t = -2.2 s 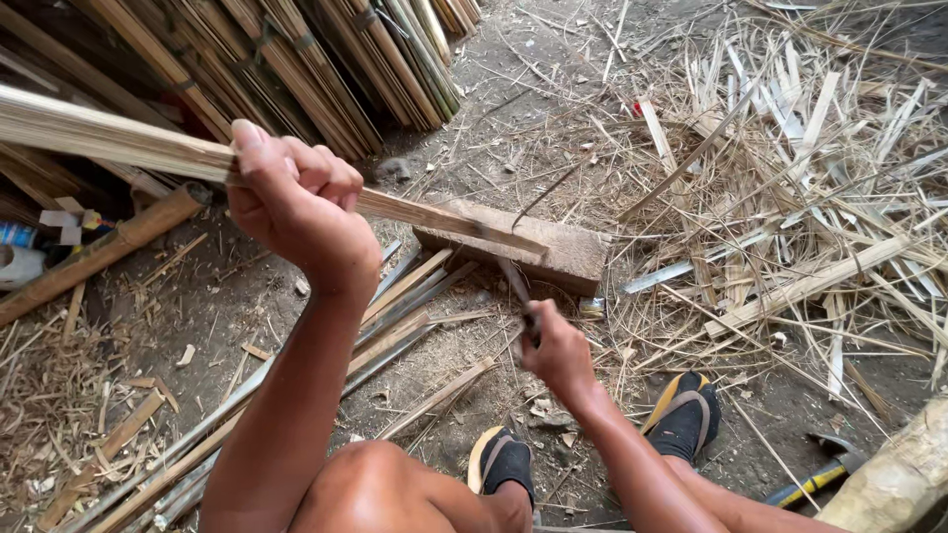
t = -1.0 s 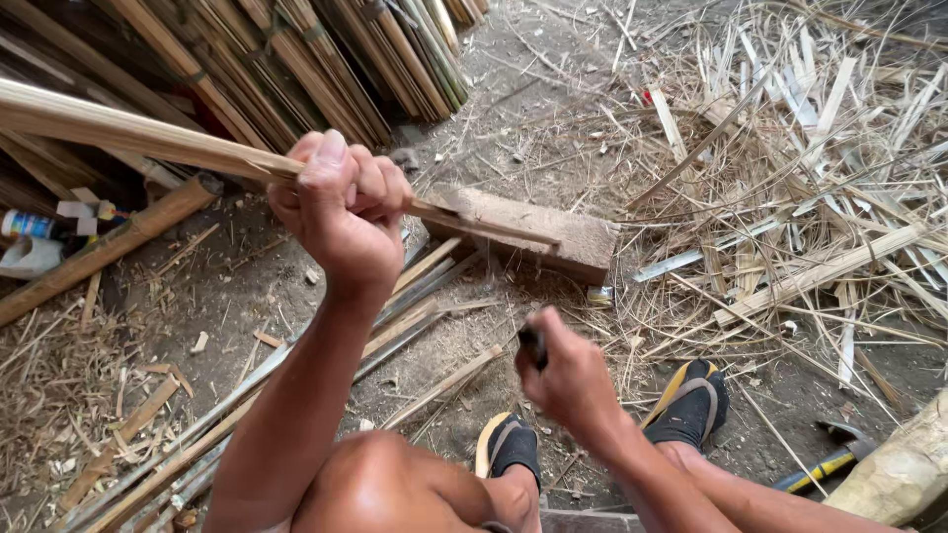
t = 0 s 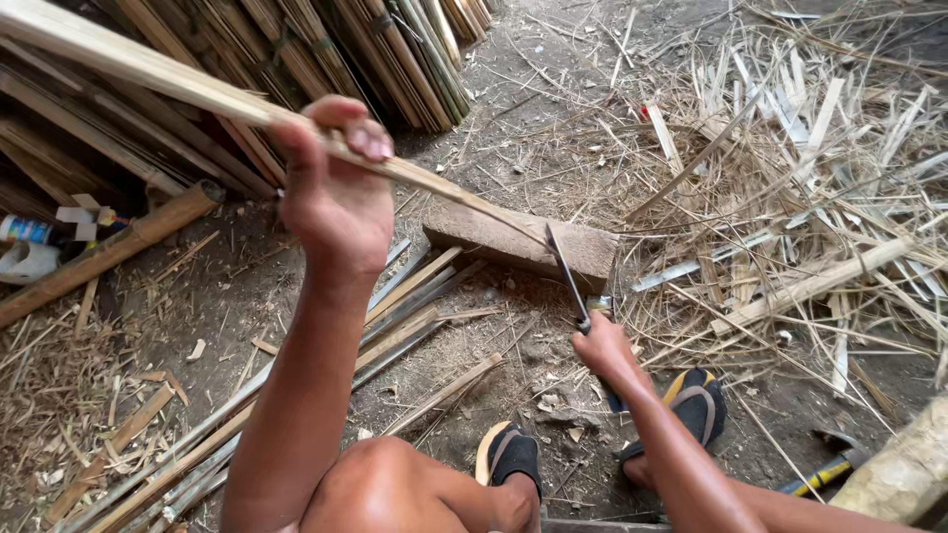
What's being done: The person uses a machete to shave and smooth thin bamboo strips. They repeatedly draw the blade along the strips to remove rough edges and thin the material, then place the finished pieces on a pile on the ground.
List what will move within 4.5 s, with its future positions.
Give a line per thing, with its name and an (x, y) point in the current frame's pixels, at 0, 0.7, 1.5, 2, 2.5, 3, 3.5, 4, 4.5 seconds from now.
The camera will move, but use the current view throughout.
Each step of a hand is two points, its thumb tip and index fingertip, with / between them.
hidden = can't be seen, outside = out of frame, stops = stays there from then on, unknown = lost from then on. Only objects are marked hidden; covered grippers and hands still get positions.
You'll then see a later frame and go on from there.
machete: (569, 281) (493, 224) (555, 257) (555, 270) (475, 207) (500, 218) (562, 290) (531, 243) (530, 284)
pale bamboo strip: (318, 139) (330, 146) (306, 97) (291, 119) (357, 158) (359, 162) (323, 141) (257, 110) (248, 130)
left hand: (288, 132)/(352, 133) (345, 145)/(381, 189) (285, 86)/(339, 138) (237, 74)/(304, 130) (372, 143)/(409, 184) (374, 162)/(411, 197) (308, 110)/(353, 156) (199, 90)/(270, 139) (223, 100)/(282, 146)
right hand: (578, 337)/(584, 325) (517, 323)/(530, 312) (558, 308)/(570, 293) (570, 319)/(581, 306) (522, 324)/(534, 314) (522, 336)/(529, 326) (560, 324)/(568, 311) (544, 315)/(553, 306) (560, 331)/(568, 322)

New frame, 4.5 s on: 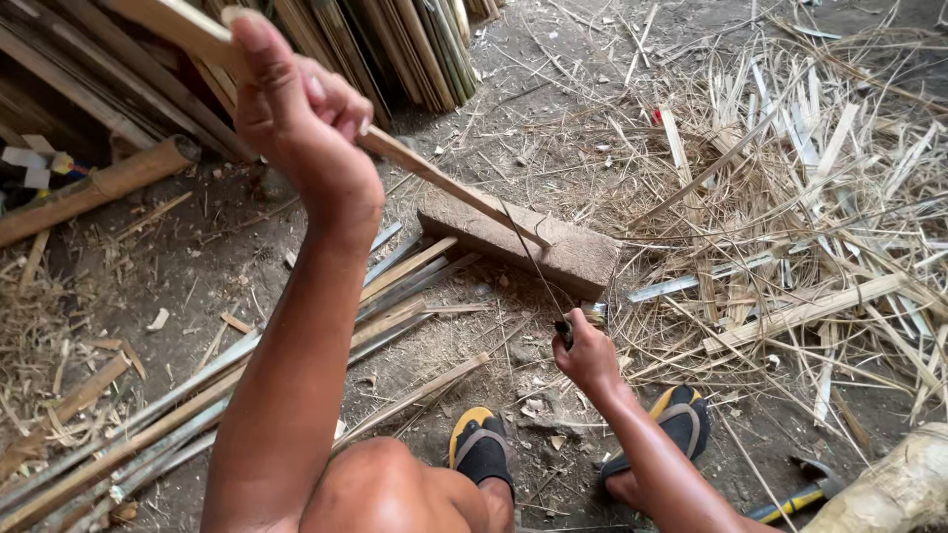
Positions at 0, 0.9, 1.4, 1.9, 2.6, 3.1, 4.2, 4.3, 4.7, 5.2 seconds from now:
machete: (539, 275) (545, 266) (444, 314) (409, 351) (396, 333) (533, 240) (566, 277) (565, 282) (531, 272) (529, 309)
pale bamboo strip: (296, 86) (273, 159) outside outside (289, 427) stops
gray-green bamboo strip: hidden hidden hidden (211, 386) (233, 425) (335, 345) (488, 252) (500, 246) (513, 276) (520, 280)
left hand: (252, 40)/(312, 104) (483, 221)/(480, 204) (377, 359)/(380, 355) (365, 404)/(381, 406) (338, 347)/(333, 330) (457, 271)/(458, 274) (438, 309)/(415, 275) (417, 319)/(404, 293) (493, 298)/(491, 294) (467, 339)/(455, 353)
right hand: (565, 327)/(574, 319) (555, 329)/(567, 318) (481, 366)/(490, 348) (451, 388)/(460, 374) (431, 379)/(439, 375) (522, 312)/(528, 310) (560, 332)/(570, 334) (559, 336)/(568, 338) (562, 335)/(561, 305) (581, 312)/(566, 297)

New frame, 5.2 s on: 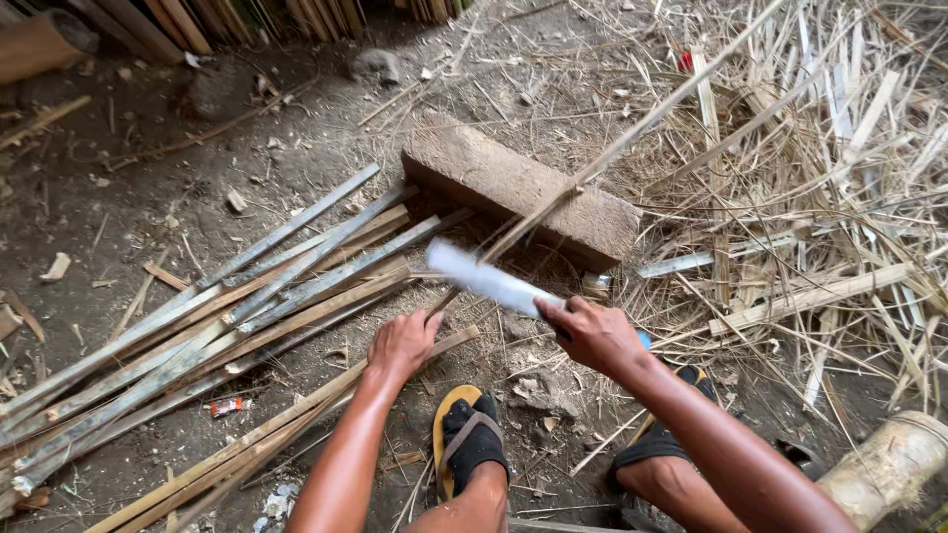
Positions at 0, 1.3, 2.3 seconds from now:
machete: (507, 289) (572, 222) (558, 243)
gray-green bamboo strip: (496, 249) (448, 272) (453, 289)
left hand: (432, 316)/(417, 328) (372, 331)/(383, 318) (439, 317)/(427, 317)
right hand: (565, 298)/(551, 279) (598, 295)/(580, 272) (602, 291)/(586, 268)

